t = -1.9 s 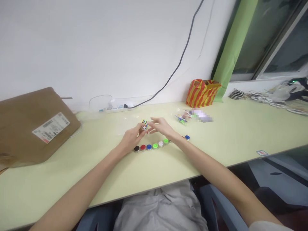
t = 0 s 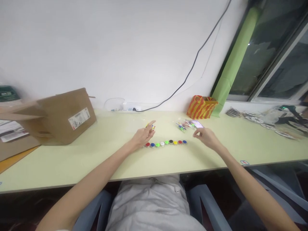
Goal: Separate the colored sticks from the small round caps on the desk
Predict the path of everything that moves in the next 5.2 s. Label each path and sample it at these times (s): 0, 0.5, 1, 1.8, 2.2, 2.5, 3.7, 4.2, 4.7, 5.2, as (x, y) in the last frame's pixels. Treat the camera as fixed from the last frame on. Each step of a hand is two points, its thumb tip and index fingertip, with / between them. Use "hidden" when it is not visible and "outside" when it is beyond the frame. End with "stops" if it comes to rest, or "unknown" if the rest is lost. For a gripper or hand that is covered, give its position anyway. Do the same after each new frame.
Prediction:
white round cap: (197, 134) (189, 141) stops
clear plastic bag: (181, 125) (181, 125) (181, 125) (178, 122) (177, 121) (175, 122) (176, 124) (177, 102) (150, 114) (145, 116)
left hand: (154, 133)/(155, 122) (153, 132)/(155, 122) (144, 130)/(150, 131) (143, 131)/(148, 133) (143, 131)/(149, 133) (145, 131)/(149, 133) (144, 131)/(149, 133) (145, 131)/(149, 133) (146, 122)/(147, 124) (146, 123)/(145, 126)
right hand: (194, 137)/(194, 138) (189, 141)/(191, 143) (190, 141)/(191, 141) (177, 125)/(175, 120) (181, 119)/(180, 118) (174, 125)/(175, 118) (181, 123)/(180, 121) (179, 107)/(176, 102) (156, 120)/(156, 118) (159, 119)/(156, 126)

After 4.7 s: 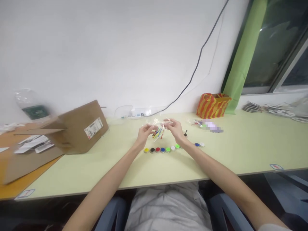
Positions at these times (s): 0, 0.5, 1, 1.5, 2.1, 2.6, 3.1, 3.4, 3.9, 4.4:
clear plastic bag: (157, 118) (152, 120) (154, 121) (155, 114) (157, 121) (135, 129) (137, 130) (138, 130) (138, 130) hidden
green round cap: (178, 128) (178, 128) (178, 128) (178, 128) (178, 128) (178, 128) (178, 128) (176, 128) (176, 128) (159, 126)
green stick: hidden hidden hidden hidden hidden hidden hidden (175, 128) (174, 127) (157, 124)
left hand: (154, 126)/(155, 128) (153, 127)/(153, 130) (158, 129)/(157, 137) (157, 128)/(155, 135) (152, 126)/(151, 130) (137, 134)/(132, 135) (143, 134)/(144, 129) (144, 135)/(145, 130) (145, 134)/(144, 129) (159, 132)/(160, 129)
right hand: (164, 124)/(163, 122) (166, 122)/(164, 129) (164, 124)/(160, 127) (164, 125)/(164, 128) (167, 124)/(166, 128) (173, 121)/(171, 125) (181, 130)/(180, 129) (176, 131)/(179, 132) (181, 128)/(178, 129) (164, 127)/(164, 130)

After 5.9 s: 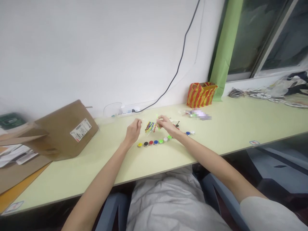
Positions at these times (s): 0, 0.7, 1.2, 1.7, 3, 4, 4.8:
green round cap: (145, 127) (146, 127) (147, 128) (150, 127) (141, 141) stops
black round cap: (177, 126) (177, 126) (177, 126) (177, 126) (177, 126) (177, 123) (156, 118)
black stick: (178, 123) (178, 123) (178, 123) (178, 123) (178, 123) (178, 122) (154, 115)
left hand: (140, 122)/(142, 124) (149, 128)/(149, 126) (150, 124)/(144, 133) (145, 123)/(146, 132) (138, 126)/(138, 131) (141, 126)/(141, 133) (148, 126)/(149, 120)
right hand: (155, 121)/(158, 121) (154, 127)/(151, 120) (148, 128)/(149, 128) (152, 126)/(151, 126) (144, 139)/(143, 141) (180, 127)/(177, 126) (155, 122)/(157, 120)

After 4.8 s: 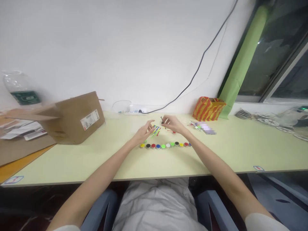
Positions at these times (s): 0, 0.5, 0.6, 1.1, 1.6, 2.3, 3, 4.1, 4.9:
black round cap: (164, 123) (159, 128) (159, 127) (160, 128) (154, 128) (154, 129) (153, 140) (150, 142) (150, 141)
black stick: (162, 119) (161, 126) (161, 125) (161, 124) hidden hidden hidden hidden hidden
left hand: (155, 128)/(156, 123) (158, 130)/(159, 128) (157, 129)/(158, 127) (158, 129)/(159, 129) (156, 131)/(157, 129) (158, 134)/(157, 122) (148, 139)/(143, 139) (144, 142)/(143, 141) (148, 139)/(147, 140)
right hand: (162, 126)/(164, 125) (155, 127)/(158, 130) (156, 126)/(158, 128) (158, 127)/(159, 130) unknown

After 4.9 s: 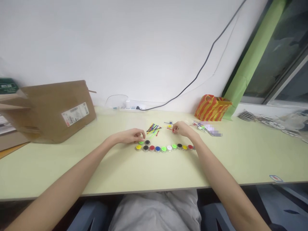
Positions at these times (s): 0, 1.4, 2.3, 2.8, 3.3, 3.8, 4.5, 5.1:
red round cap: (175, 130) (159, 128) (157, 140) (155, 142) stops
red stick: (172, 130) (160, 125) hidden hidden hidden hidden hidden hidden
white stick: (181, 129) (181, 129) (181, 129) (181, 129) (181, 129) (181, 129) (180, 126) (178, 122)
left hand: (145, 140)/(144, 141) (152, 136)/(150, 135) (146, 127)/(149, 123) (150, 142)/(152, 144) (151, 143)/(150, 145) (150, 143)/(149, 145) (150, 142)/(148, 144) (153, 137)/(150, 139)
right hand: (176, 133)/(174, 132) (160, 126)/(161, 126) (160, 140)/(158, 142) (156, 143)/(154, 145) (158, 144)/(156, 145) (155, 145)/(155, 144) (173, 127)/(171, 126) (176, 124)/(176, 124)

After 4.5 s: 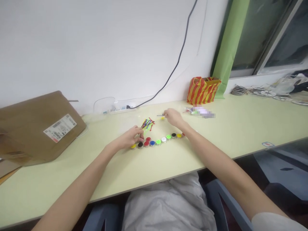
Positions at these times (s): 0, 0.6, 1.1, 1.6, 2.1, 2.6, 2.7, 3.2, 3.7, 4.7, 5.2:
white round cap: (169, 117) (169, 115) (141, 130) (140, 129) (140, 130) (140, 132) (141, 130) (153, 135) (153, 138) stops
white stick: (171, 116) (169, 113) (141, 125) (140, 126) (151, 126) hidden hidden hidden hidden hidden hidden
left hand: (144, 140)/(142, 141) (145, 133)/(143, 136) (147, 134)/(143, 135) (143, 131)/(142, 135) (145, 133)/(139, 136) (146, 134)/(139, 136) (146, 133)/(141, 132) (146, 137)/(149, 139) (149, 140)/(149, 142) (150, 138)/(145, 141) (148, 135)/(147, 140)
right hand: (165, 118)/(164, 118) (168, 115)/(167, 115) (140, 130)/(145, 131) (140, 132)/(145, 134) (153, 122)/(152, 126) (140, 132)/(142, 132) (142, 130)/(143, 130) (158, 137)/(156, 139) (157, 139)/(157, 140) (156, 133)/(153, 135) (166, 121)/(164, 123)

